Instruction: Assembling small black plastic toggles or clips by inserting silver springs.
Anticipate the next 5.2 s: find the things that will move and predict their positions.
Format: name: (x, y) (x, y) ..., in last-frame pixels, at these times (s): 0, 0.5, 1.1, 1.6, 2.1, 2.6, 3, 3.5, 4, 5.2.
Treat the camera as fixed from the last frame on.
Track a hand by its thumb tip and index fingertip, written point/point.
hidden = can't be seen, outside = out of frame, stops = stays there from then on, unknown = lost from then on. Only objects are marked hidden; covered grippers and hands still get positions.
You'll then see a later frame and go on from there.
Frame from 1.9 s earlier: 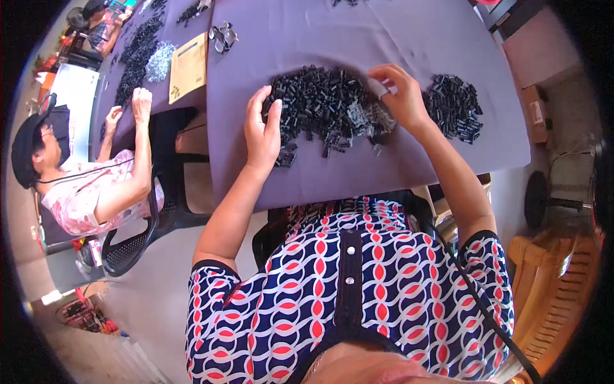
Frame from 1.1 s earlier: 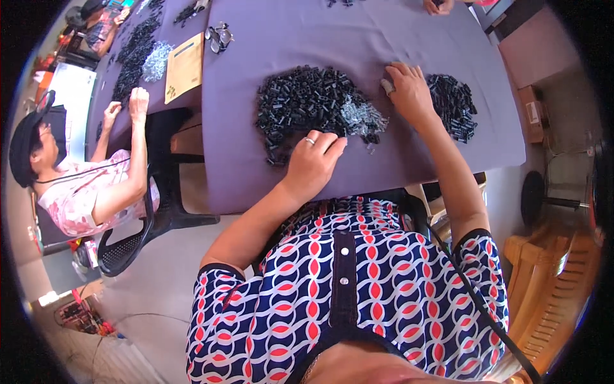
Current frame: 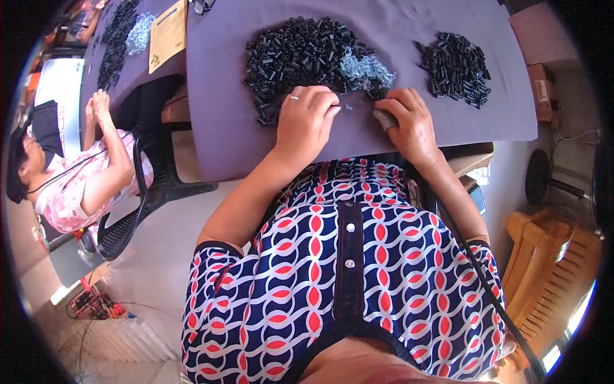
small black plastic toggle: hidden hidden hidden hidden (340, 114) (352, 128) (354, 131) (355, 129) (353, 128) hidden
left hand: (335, 109)/(336, 102) (331, 117)/(331, 106) (329, 121)/(329, 113) (325, 85)/(320, 73) (334, 119)/(339, 110) (348, 134)/(351, 125) (350, 135)/(352, 125) (351, 136)/(356, 125) (345, 128)/(349, 122) (357, 164)/(362, 163)
right hand: (389, 120)/(380, 104) (397, 120)/(388, 104) (399, 115)/(390, 98) (400, 116)/(392, 99) (391, 118)/(386, 101) (368, 134)/(363, 117) (380, 141)/(364, 124) (373, 142)/(363, 125) (367, 137)/(363, 119) (371, 166)/(356, 152)

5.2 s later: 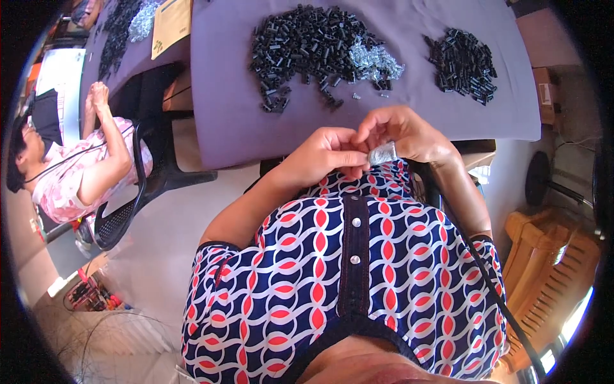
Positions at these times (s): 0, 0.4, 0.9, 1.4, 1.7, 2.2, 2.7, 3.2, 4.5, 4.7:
small black plastic toggle: hidden (330, 113) (327, 108) (345, 111) (351, 112) (349, 113) (345, 120) (317, 108) (348, 121) (349, 132)
left hand: (363, 156)/(367, 154) (324, 116)/(329, 114) (316, 111)/(324, 106) (336, 115)/(342, 112) (343, 115)/(347, 112) (341, 117)/(346, 112) (333, 122)/(342, 115) (305, 113)/(314, 106) (341, 125)/(346, 121) (338, 127)/(346, 129)
right hand: (377, 158)/(363, 143) (356, 87)/(352, 82) (365, 86)/(353, 78) (369, 112)/(355, 102) (375, 117)/(358, 106) (371, 120)/(352, 105) (379, 116)/(361, 99) (359, 108)/(346, 96) (365, 128)/(356, 116) (374, 136)/(359, 125)

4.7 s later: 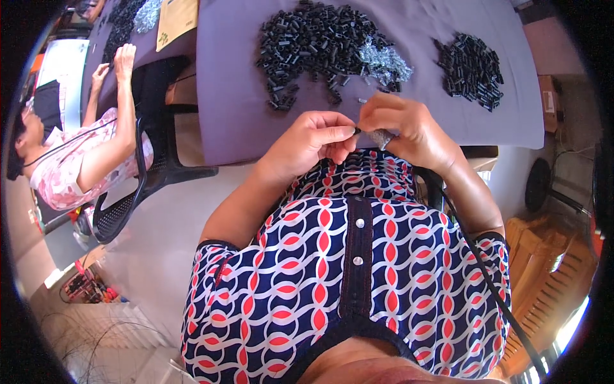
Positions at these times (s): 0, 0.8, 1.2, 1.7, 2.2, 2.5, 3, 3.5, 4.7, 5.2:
small black plastic toggle: (357, 131) (366, 136) (367, 128) (361, 113) (369, 124) (370, 126) (371, 126) hidden hidden hidden
left hand: (346, 126)/(354, 128) (359, 134)/(363, 137) (357, 128)/(365, 128) (351, 120)/(356, 111) (351, 117)/(361, 116) (360, 127)/(372, 128) (363, 118)/(373, 117) (371, 101)/(375, 86) (285, 84)/(291, 77) (270, 90)/(275, 84)
right hand: (382, 137)/(369, 125) (376, 140)/(374, 131) (382, 137)/(368, 121) (380, 134)/(362, 85) (373, 139)/(355, 104) (364, 145)/(350, 107) (366, 139)/(353, 102) (438, 70)/(446, 39) outside outside

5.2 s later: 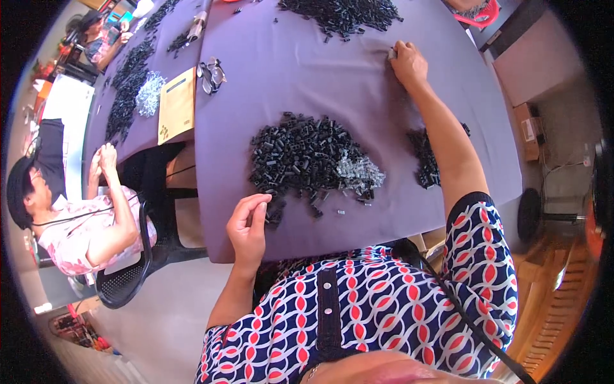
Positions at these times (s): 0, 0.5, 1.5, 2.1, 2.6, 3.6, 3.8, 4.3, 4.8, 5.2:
handful of black plastic parts: (396, 53) (406, 56) (320, 198) hidden hidden hidden hidden hidden hidden hidden
handful of black plastic parts: hidden hidden hidden (415, 66) (415, 66) (415, 66) (415, 66) (409, 55) (398, 50) (401, 60)
left hand: (262, 204)/(266, 198) (259, 202)/(262, 198) (345, 243)/(348, 225) (316, 220)/(313, 206) (311, 221)/(308, 212) (330, 242)/(332, 232) (329, 247)/(331, 237) stops
right hand: (392, 52)/(397, 49) (401, 58)/(405, 52) (314, 198)/(316, 190) (322, 198)/(320, 189) (315, 196)/(310, 187) (437, 69)/(439, 60) (434, 62)/(452, 59) (400, 48)/(424, 40) (393, 52)/(397, 43) (399, 58)/(406, 49)

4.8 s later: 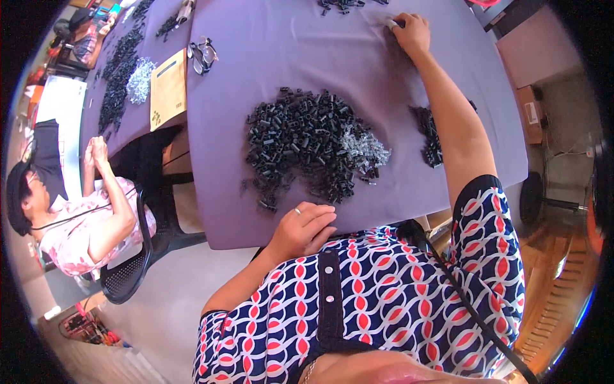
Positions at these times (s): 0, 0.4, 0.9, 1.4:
right hand: (394, 26)/(398, 16) (401, 31)/(407, 23) stops

